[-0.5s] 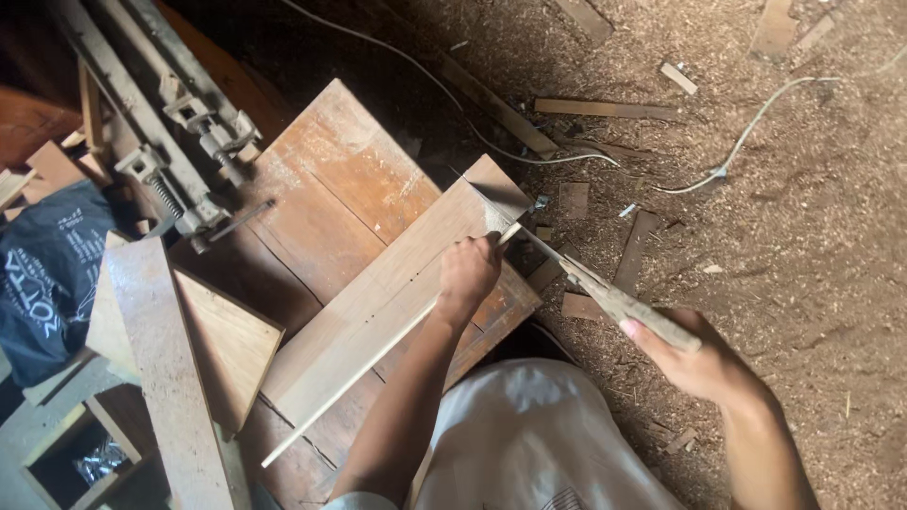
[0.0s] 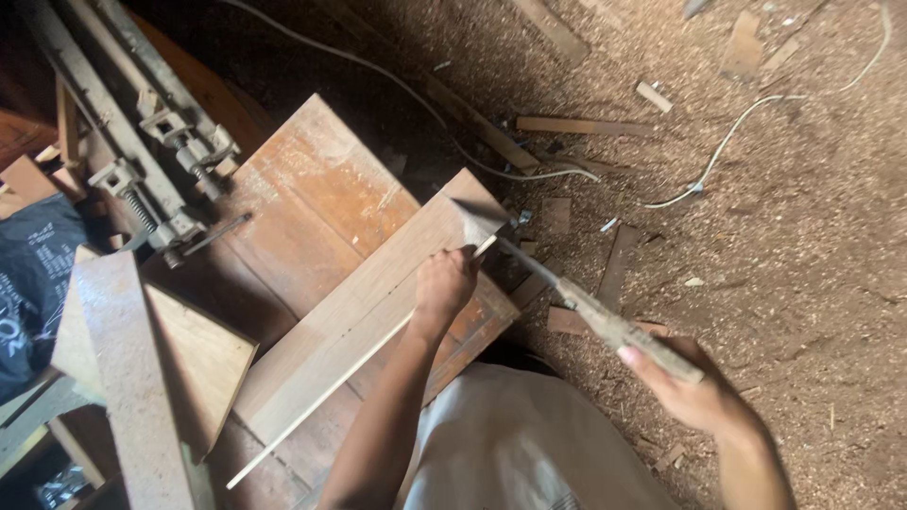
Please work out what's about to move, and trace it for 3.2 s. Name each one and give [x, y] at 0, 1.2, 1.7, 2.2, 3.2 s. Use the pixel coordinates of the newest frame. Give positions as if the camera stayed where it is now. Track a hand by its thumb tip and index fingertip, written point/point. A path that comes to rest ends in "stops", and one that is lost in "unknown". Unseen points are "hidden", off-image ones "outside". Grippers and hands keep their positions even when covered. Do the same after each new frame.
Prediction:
hand saw with wooden handle: [571, 292] [559, 300] [537, 281] [503, 260] [497, 252]
right hand: [618, 353]/[603, 341] [614, 365]/[607, 369] [595, 337]/[594, 349] [546, 305]/[555, 325] [538, 296]/[547, 314]

